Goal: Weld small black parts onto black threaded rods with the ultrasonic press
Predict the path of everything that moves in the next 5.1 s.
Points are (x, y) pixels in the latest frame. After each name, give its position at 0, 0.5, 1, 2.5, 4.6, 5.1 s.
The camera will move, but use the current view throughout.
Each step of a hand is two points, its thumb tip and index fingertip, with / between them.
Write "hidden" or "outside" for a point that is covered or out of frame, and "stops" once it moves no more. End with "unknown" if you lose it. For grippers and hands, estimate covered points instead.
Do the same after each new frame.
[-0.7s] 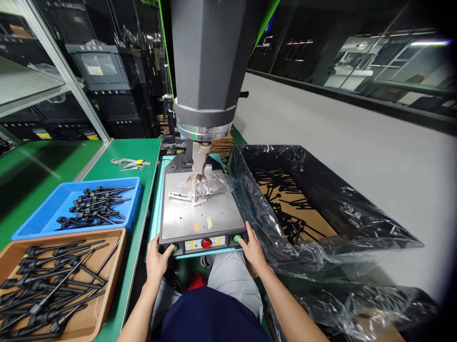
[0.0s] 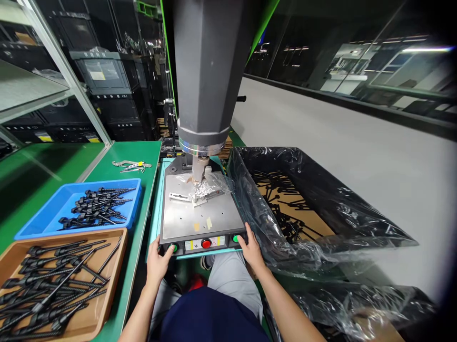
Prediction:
small black round cap: hidden hidden hidden hidden (144, 253) (166, 240)
left hand: (171, 245)/(162, 234) (185, 213)/(182, 208) (200, 188)/(197, 194) (191, 238)/(189, 242) (145, 258)/(140, 253) (164, 243)/(163, 237)
right hand: (240, 236)/(245, 222) (236, 222)/(234, 219) (205, 192)/(204, 183) (184, 218)/(186, 208) unknown

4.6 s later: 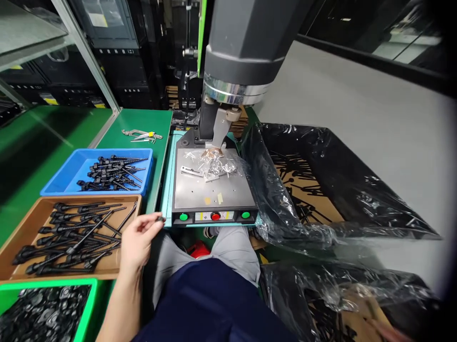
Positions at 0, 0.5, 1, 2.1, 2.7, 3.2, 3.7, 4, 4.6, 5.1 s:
black threaded rod: hidden (225, 218) (207, 213) (203, 209) (202, 214) (223, 197) (221, 186) (217, 167) (215, 163) (217, 157)
small black round cap: (160, 219) (182, 209) (187, 202) (184, 198) (199, 205) (218, 192) hidden hidden hidden hidden
left hand: (161, 223)/(156, 219) (181, 211)/(178, 206) (186, 207)/(183, 203) (185, 204)/(181, 202) (196, 210)/(195, 209) (201, 186)/(198, 182) (212, 161)/(205, 154) (218, 156)/(200, 142) (216, 158)/(199, 146) (219, 165)/(199, 150)

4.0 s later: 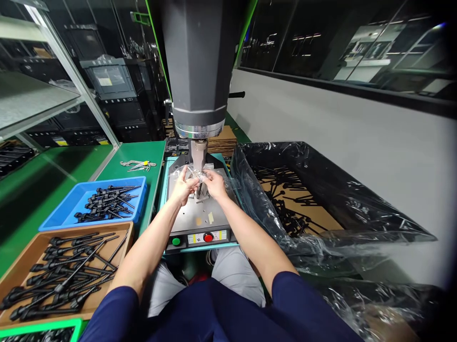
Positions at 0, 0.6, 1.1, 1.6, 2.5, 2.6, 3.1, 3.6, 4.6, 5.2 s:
clear plastic film: (200, 180) (198, 181) (205, 181) (208, 185) (210, 187) (210, 187) (205, 191) (203, 188) (203, 185) (201, 185)
black threaded rod: (201, 188) (199, 185) (201, 178) stops
left hand: (200, 178)/(186, 167) (200, 180)/(186, 170) (204, 186)/(187, 173) (207, 190)/(189, 177) (210, 194)/(192, 185) (210, 194)/(193, 185) (206, 201)/(204, 206) (180, 173)/(189, 183) (184, 170)/(175, 168) (170, 183)/(165, 183)
right hand: (201, 177)/(202, 172) (200, 173)/(198, 173) (211, 168)/(208, 164) (214, 185)/(210, 184) (223, 199)/(216, 197) (224, 200)/(217, 197) (220, 204)/(218, 201) (206, 194)/(207, 197) (207, 195)/(207, 199) (227, 220)/(228, 217)

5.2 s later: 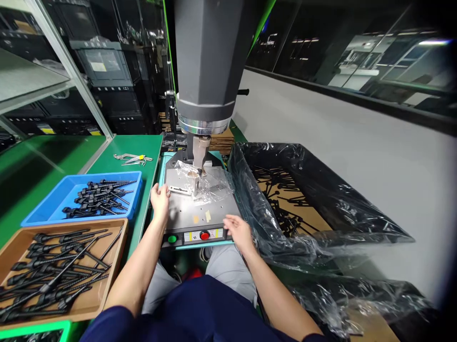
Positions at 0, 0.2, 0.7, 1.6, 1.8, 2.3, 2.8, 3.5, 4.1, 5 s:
black threaded rod: (199, 175) (199, 175) (199, 175) hidden hidden hidden (200, 174) (192, 223) (152, 226) hidden
left hand: (167, 180)/(162, 179) (161, 216)/(151, 210) (170, 236)/(161, 227) (184, 208)/(180, 200) (196, 193)/(189, 189) (199, 189)/(196, 187) (197, 184)/(188, 174) (183, 186)/(178, 184) (165, 235)/(167, 230) unknown
right hand: (225, 219)/(225, 216) (241, 225)/(246, 219) (236, 230)/(247, 219) (240, 223)/(240, 218) (216, 216)/(215, 212) (206, 196)/(203, 186) (197, 173)/(196, 169) (193, 214)/(191, 209) (182, 217)/(182, 201) unknown

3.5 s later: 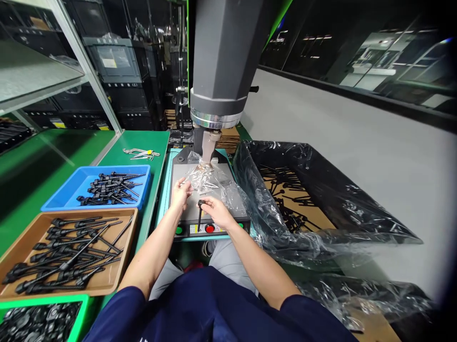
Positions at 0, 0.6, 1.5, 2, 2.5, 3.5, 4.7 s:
black threaded rod: (200, 214) (163, 215) hidden hidden hidden hidden hidden
black threaded rod: hidden hidden hidden hidden hidden (197, 217) (208, 212)
small black round cap: hidden hidden hidden hidden (123, 247) (195, 214) (205, 205)
left hand: (191, 180)/(186, 178) (173, 224)/(175, 220) unknown
right hand: (200, 206)/(199, 202) (191, 207)/(190, 193) unknown

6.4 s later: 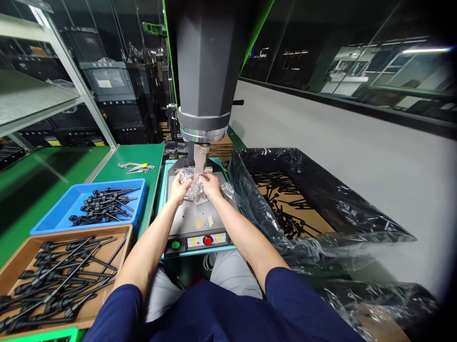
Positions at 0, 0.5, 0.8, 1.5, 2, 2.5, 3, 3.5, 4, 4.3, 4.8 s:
black threaded rod: (201, 181) (202, 179) (202, 179) (202, 179) (202, 179) hidden hidden hidden hidden (201, 181) (197, 223)
left hand: (193, 179)/(183, 170) (192, 184)/(182, 174) (192, 186)/(182, 177) (174, 206)/(165, 201) (173, 242)/(165, 233) (174, 243)/(165, 233) (169, 231)/(162, 224) (188, 195)/(188, 198) (194, 186)/(191, 186) (191, 181)/(187, 179) (181, 196)/(178, 195)
right hand: (200, 176)/(199, 174) (214, 182)/(211, 181) (212, 193)/(210, 193) (244, 222)/(242, 216) (239, 235)/(248, 226) (239, 236)/(248, 226) (239, 236)/(246, 226) (230, 225)/(228, 219) (203, 185)/(204, 175) (199, 177)/(199, 174) (194, 228)/(195, 220)

